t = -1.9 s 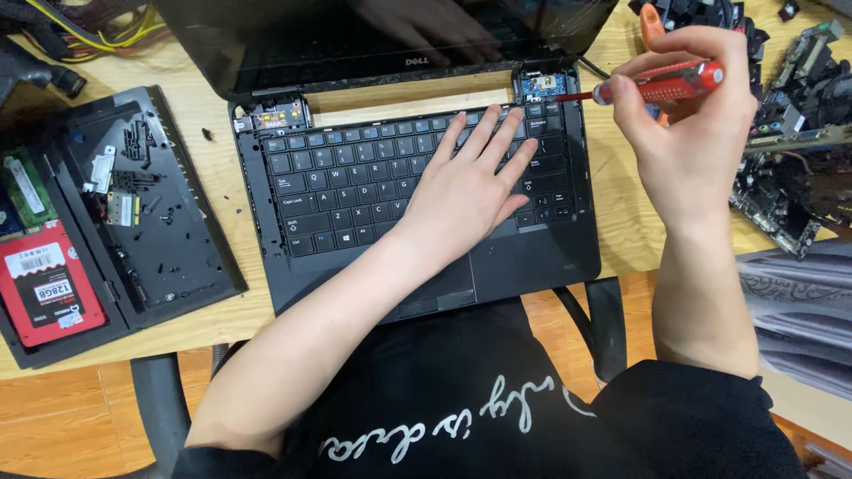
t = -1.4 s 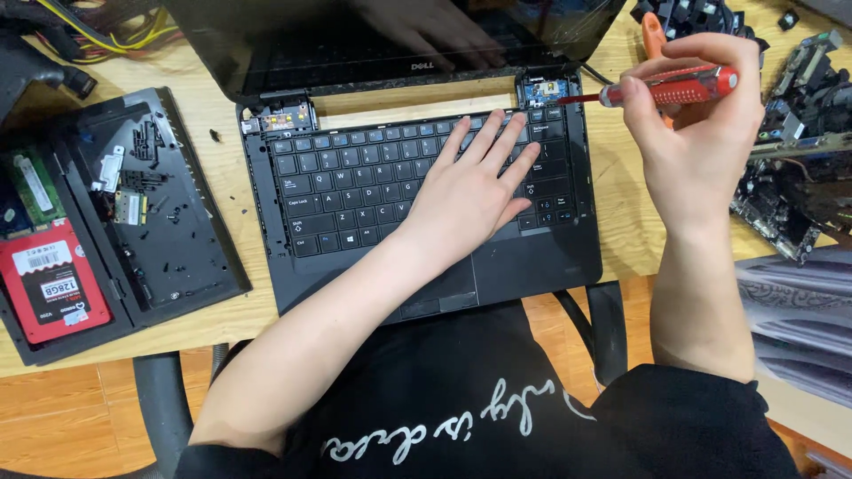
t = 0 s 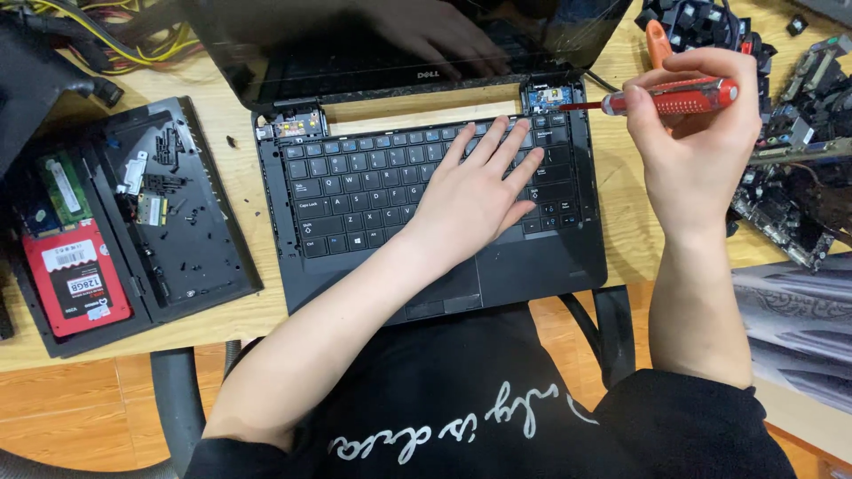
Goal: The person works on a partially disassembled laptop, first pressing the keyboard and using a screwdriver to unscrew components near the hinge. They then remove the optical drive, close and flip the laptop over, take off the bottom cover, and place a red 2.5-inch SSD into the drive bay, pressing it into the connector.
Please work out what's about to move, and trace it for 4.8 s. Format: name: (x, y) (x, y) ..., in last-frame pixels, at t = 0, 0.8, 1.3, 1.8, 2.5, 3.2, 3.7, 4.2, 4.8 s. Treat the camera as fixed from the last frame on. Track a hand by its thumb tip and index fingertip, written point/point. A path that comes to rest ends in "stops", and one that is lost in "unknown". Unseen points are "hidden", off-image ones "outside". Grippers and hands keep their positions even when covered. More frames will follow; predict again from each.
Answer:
red-handled screwdriver: (652, 101) (663, 106) (663, 106) (657, 105) (658, 109) (659, 95) (650, 93) (628, 57) (626, 48)
left hand: (529, 204)/(535, 149) (531, 133)/(528, 121) (537, 130)/(528, 124) (536, 129)/(527, 126) (536, 127)/(526, 121) (522, 143)/(530, 131) (519, 144)/(528, 131) (518, 137)/(522, 128) (578, 94)/(579, 81)
right hand: (633, 95)/(676, 73) (653, 98)/(691, 77) (658, 101)/(693, 78) (648, 98)/(685, 77) (647, 106)/(685, 90) (653, 96)/(688, 79) (637, 90)/(670, 76) (599, 56)/(646, 31) (609, 57)/outside

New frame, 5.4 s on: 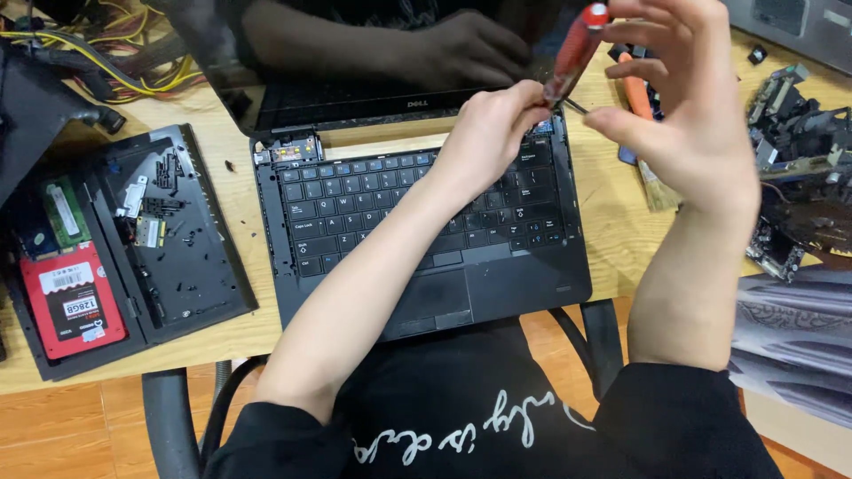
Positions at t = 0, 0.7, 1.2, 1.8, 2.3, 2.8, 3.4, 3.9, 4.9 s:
red-handled screwdriver: (570, 64) (587, 74) (628, 76) (596, 88) (584, 84) (570, 94) (583, 89) hidden hidden
left hand: (549, 114)/(550, 100) (556, 120)/(554, 105) (562, 128)/(562, 111) (564, 126)/(558, 108) (558, 125)/(564, 101) (554, 121)/(559, 114) (555, 123)/(569, 99) (553, 155)/(556, 149) outside
right hand: (589, 101)/(648, 20) (599, 102)/(627, 50) (574, 98)/(631, 65) (576, 82)/(632, 66) (574, 76)/(634, 69) (595, 124)/(594, 54) (603, 95)/(600, 48) (586, 129)/(583, 115) (540, 185)/(538, 176)

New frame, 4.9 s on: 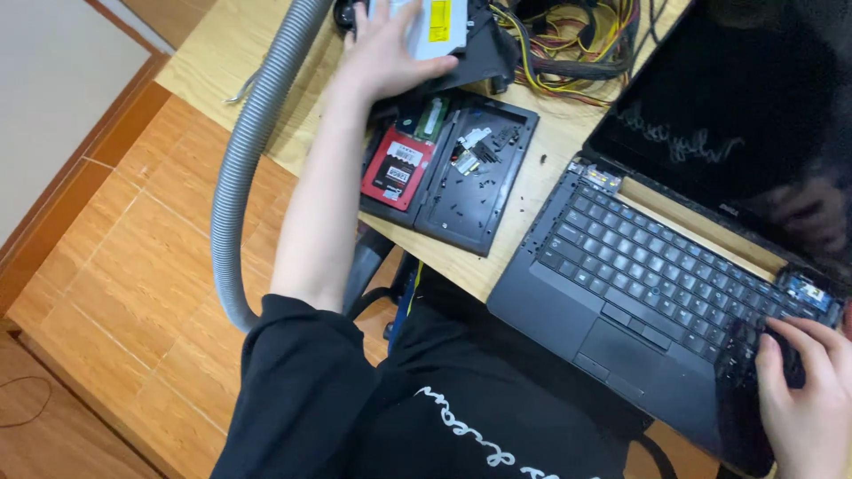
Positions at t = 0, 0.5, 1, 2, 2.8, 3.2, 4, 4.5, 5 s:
silver optical drive with yellow label: (426, 27) (430, 3) (489, 117) (605, 343) (441, 177) stops
black keyboard bezel frame: (477, 33) (477, 33) (477, 33) (477, 33) (477, 33) (450, 39) (445, 43) hidden hidden
left hand: (445, 73)/outside (396, 7)/(390, 0) (315, 17)/(327, 39) (537, 279)/(551, 280) (389, 146)/(384, 136) (439, 82)/(439, 42) (439, 49)/(414, 24) (437, 16)/(435, 3) outside
right hand: (770, 352)/(774, 343) (771, 344)/(776, 338) (790, 345)/(781, 339) (731, 382)/(683, 359) (720, 377)/(689, 359) (709, 381)/(681, 365) (700, 360)/(676, 345) (698, 366)/(671, 352) (708, 364)/(681, 352)

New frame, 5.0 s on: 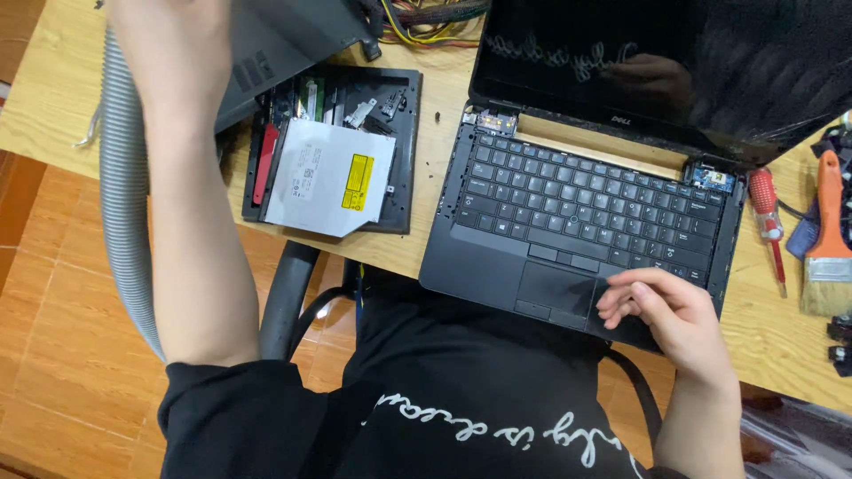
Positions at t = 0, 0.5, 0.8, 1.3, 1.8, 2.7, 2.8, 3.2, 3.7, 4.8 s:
black keyboard bezel frame: hidden hidden hidden (331, 145) (298, 104) (365, 161) (407, 188) (608, 190) (605, 149) (612, 144)
left hand: outside (89, 53)/(81, 97) (99, 73)/(112, 96) (331, 193)/(302, 139) (335, 182)/(312, 144) (55, 429)/(170, 391) (124, 338)/(201, 295) (437, 175)/(456, 180) (473, 159)/(464, 122) (462, 158)/(474, 109)
right hand: (637, 286)/(613, 281) (642, 287)/(618, 282) (644, 288)/(619, 282) (647, 287)/(625, 285) (650, 290)/(626, 284) (677, 294)/(649, 272) (715, 301)/(690, 254) (766, 283)/(784, 260) (746, 222)/(739, 206) (746, 246)/(751, 220)

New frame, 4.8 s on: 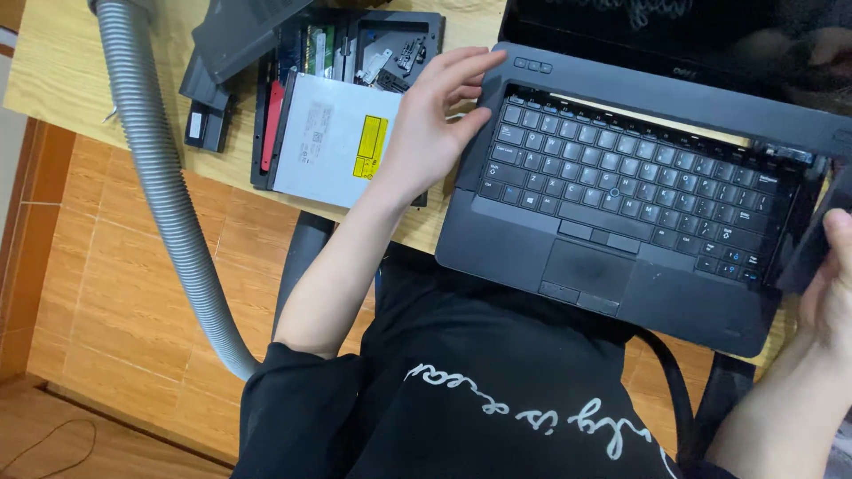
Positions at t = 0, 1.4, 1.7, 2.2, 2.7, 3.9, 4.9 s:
black keyboard bezel frame: (672, 96) (660, 94) (655, 93) (653, 94) (653, 96) (670, 96) (665, 99)
left hand: (487, 117)/(502, 56) (479, 138)/(509, 110) (482, 143)/(514, 115) (491, 141)/(511, 116) (520, 112)/(516, 68) (568, 136)/(571, 72) (491, 163)/(502, 137)
right hand: (830, 218)/(841, 186) (783, 213)/(821, 176) (778, 211)/(816, 170) (775, 222)/(836, 146) (757, 178)/(798, 137) (709, 179)/(746, 129) (770, 256)/(782, 223)

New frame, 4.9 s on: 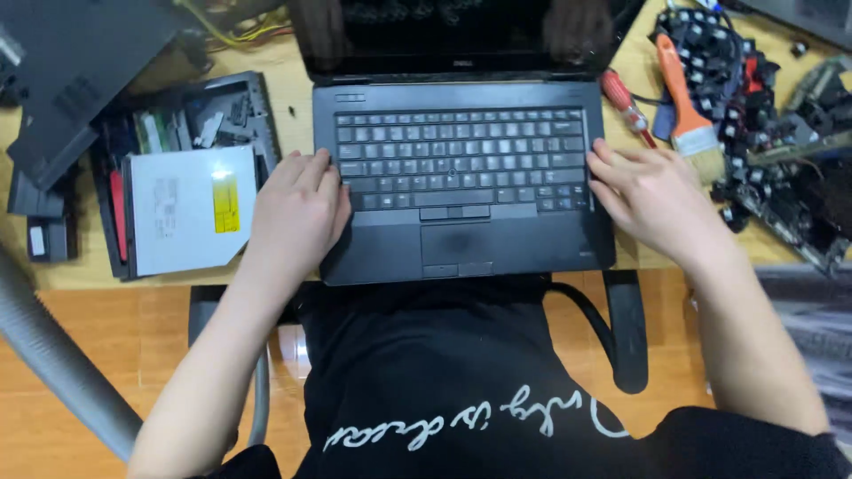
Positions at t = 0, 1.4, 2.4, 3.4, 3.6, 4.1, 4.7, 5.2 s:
black Dell laptop: (461, 137) (461, 137) (461, 137) (461, 137) (460, 119) (456, 119) (464, 155) (477, 162)
left hand: (342, 194)/(338, 169) (371, 160)/(341, 120) (333, 145)/(326, 101) outside outside outside (184, 119)/(226, 132) (298, 252)/(295, 218)
right hand: (597, 190)/(594, 161) (563, 152)/(573, 122) (599, 135)/(591, 112) outside outside outside (786, 80)/(721, 100) (655, 225)/(650, 209)

